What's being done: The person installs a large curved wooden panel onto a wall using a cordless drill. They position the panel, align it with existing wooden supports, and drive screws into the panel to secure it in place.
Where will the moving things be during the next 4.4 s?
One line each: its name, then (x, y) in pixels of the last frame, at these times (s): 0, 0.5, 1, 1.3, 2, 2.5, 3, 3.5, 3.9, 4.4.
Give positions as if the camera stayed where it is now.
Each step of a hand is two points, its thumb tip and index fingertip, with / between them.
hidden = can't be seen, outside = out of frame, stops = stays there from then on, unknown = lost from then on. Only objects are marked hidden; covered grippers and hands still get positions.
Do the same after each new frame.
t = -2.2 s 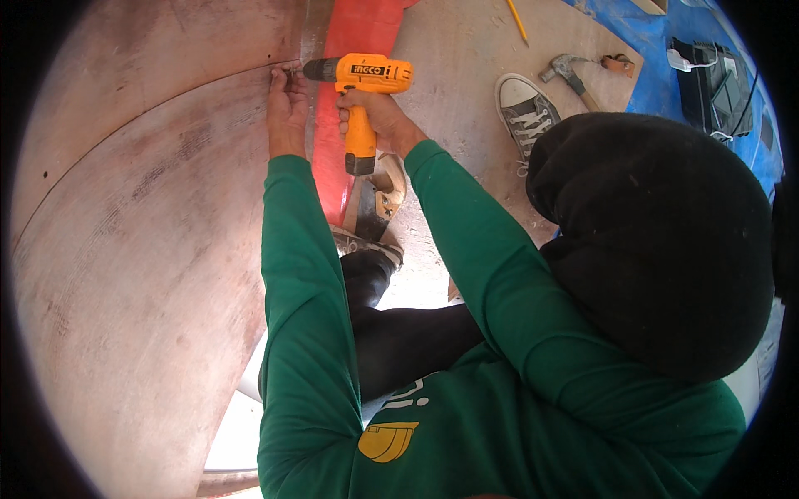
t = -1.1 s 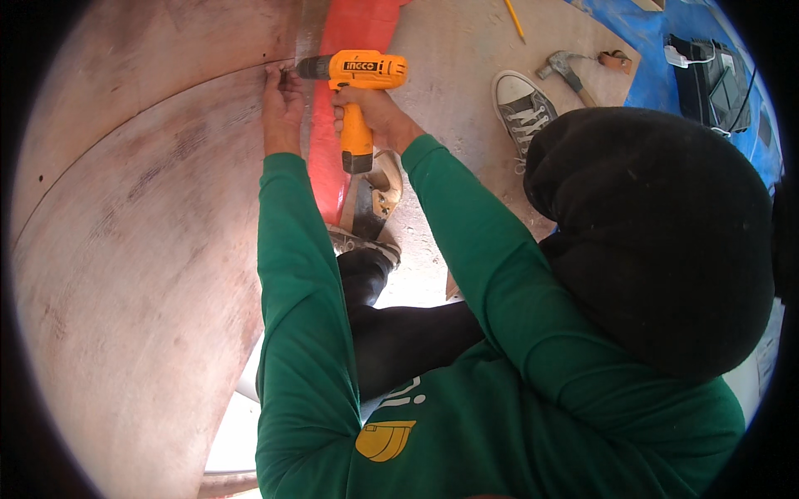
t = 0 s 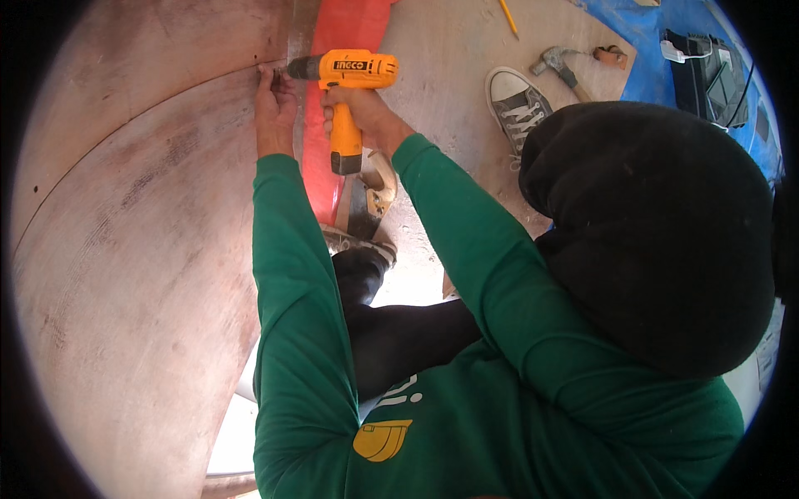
left hand: (263, 64)/(267, 65) (261, 66)/(267, 64) (260, 66)/(268, 61) (291, 104)/(297, 98) (198, 178)/(187, 162) (196, 175)/(183, 159) stops

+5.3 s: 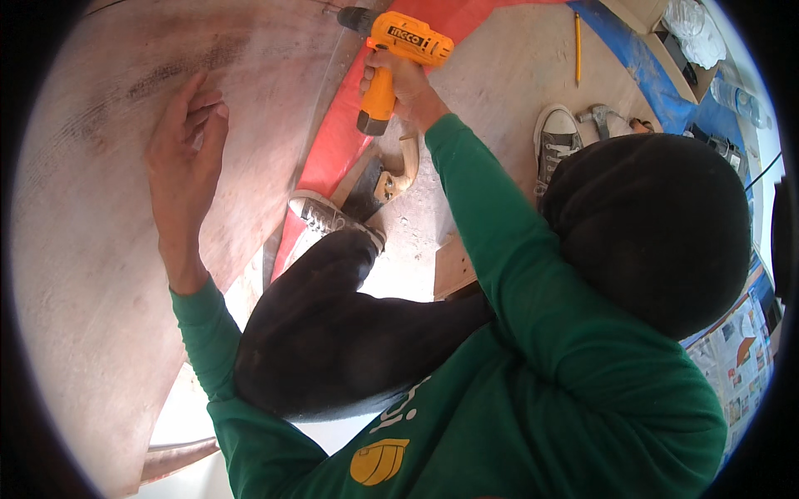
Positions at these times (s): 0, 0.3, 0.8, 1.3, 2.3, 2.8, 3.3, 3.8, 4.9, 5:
orange cordless drill: (403, 39) (425, 44) (440, 63) (405, 32) (399, 34) (407, 27) (425, 25) (451, 90) hidden hidden
left hand: (217, 110)/(203, 77) (223, 157)/(216, 122) (277, 401)/(236, 358) (305, 365)/(273, 321) (289, 363)/(252, 317) (287, 367)/(245, 319) (282, 366)/(248, 323) (307, 385)/(271, 354) (274, 389)/(247, 359) (266, 406)/(240, 376)
right hand: (367, 61)/(370, 54) (395, 64)/(396, 58) (408, 78)/(408, 75) (373, 47)/(372, 46) (365, 49)/(365, 48) (370, 51)/(374, 45) (394, 48)/(395, 46) (469, 108)/(479, 81) unknown

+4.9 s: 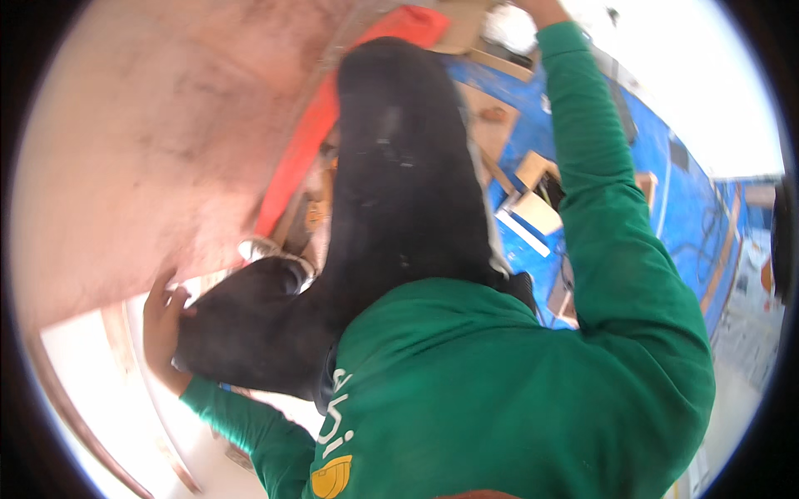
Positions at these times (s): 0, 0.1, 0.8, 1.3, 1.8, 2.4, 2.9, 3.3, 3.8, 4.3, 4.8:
black screw: hidden hidden hidden hidden hidden outside (241, 65) (243, 72) (241, 94) (222, 117) (216, 121)
left hand: (179, 290)/(173, 270) (164, 298)/(161, 274) (204, 233)/(207, 215) (208, 250)/(205, 238) (258, 202)/(257, 190) (140, 201)/(133, 173) unknown
right hand: outside (479, 32)/(482, 16) (552, 184)/(552, 183) (560, 183)/(557, 186) (570, 186)/(571, 187) outside/(427, 2) (247, 55)/(254, 55) (247, 62)/(254, 63) (240, 84)/(246, 78) (223, 108)/(224, 103) (217, 113)/(223, 107)

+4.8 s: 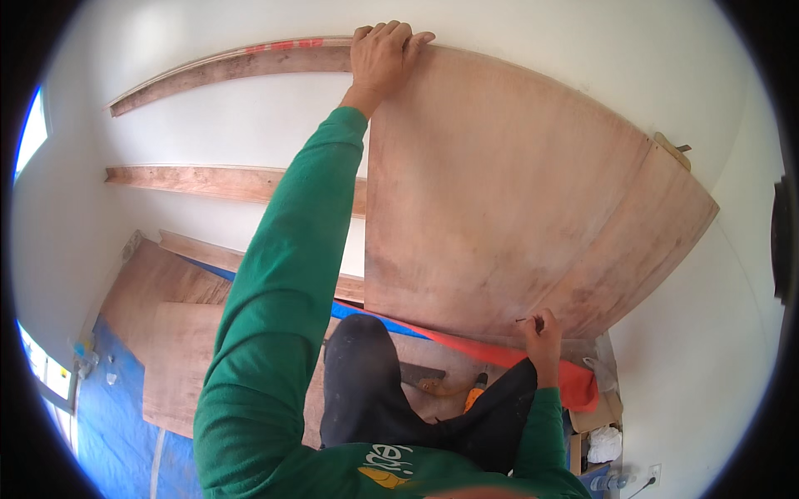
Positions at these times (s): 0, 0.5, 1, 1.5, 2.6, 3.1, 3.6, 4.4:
orange cordless drill: (476, 395) (476, 395) hidden hidden (590, 340) (413, 313) (395, 304) (403, 302)
black screw: (523, 319) (493, 328) hidden hidden (423, 260) (384, 241) (374, 229) (375, 225)
left hand: (423, 39)/(408, 40) (482, 337)/(491, 320) (476, 315)/(480, 313) (443, 298)/(447, 295) (414, 246)/(421, 246) (382, 243)/(388, 244) (373, 228)/(380, 230) (371, 226)/(380, 226)
right hand: (531, 321)/(534, 323) (506, 328)/(506, 327) (518, 337)/(517, 335) (483, 415)/(490, 403) (565, 342)/(571, 336) (414, 324)/(419, 298) (392, 315)/(400, 297) (397, 316)/(405, 299)

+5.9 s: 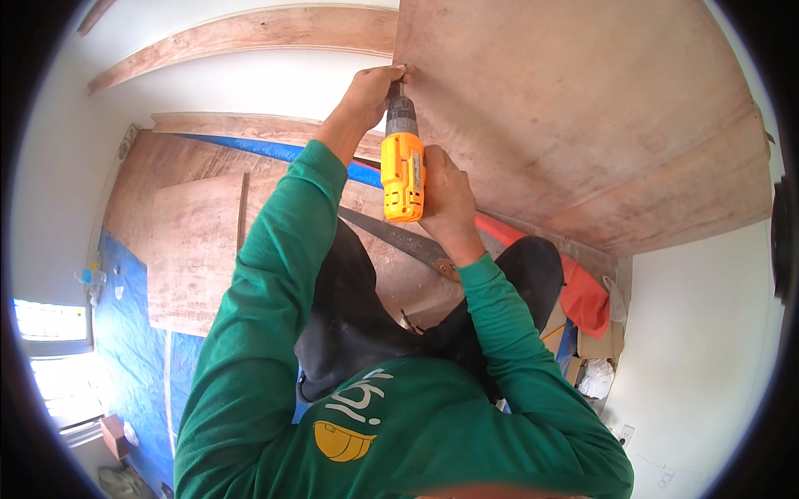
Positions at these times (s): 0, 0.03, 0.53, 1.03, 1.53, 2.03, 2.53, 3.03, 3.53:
orange cordless drill: (402, 168) (403, 168) (397, 160) (390, 163) (386, 162) (386, 161) (384, 159) (386, 156) (384, 143)
left hand: (401, 66)/(413, 71) (402, 66)/(414, 71) (402, 62)/(415, 66) (403, 62)/(412, 67) (397, 65)/(409, 69) (400, 65)/(408, 68) (399, 63)/(408, 69) (397, 59)/(411, 69) (416, 179)/(365, 141)
right hand: (402, 181)/(422, 161) (403, 181)/(423, 161) (393, 179)/(419, 159) (393, 178)/(413, 159) (376, 179)/(404, 161) (373, 178)/(402, 162) (372, 177)/(402, 160) (372, 171)/(402, 156) (376, 165)/(399, 149)

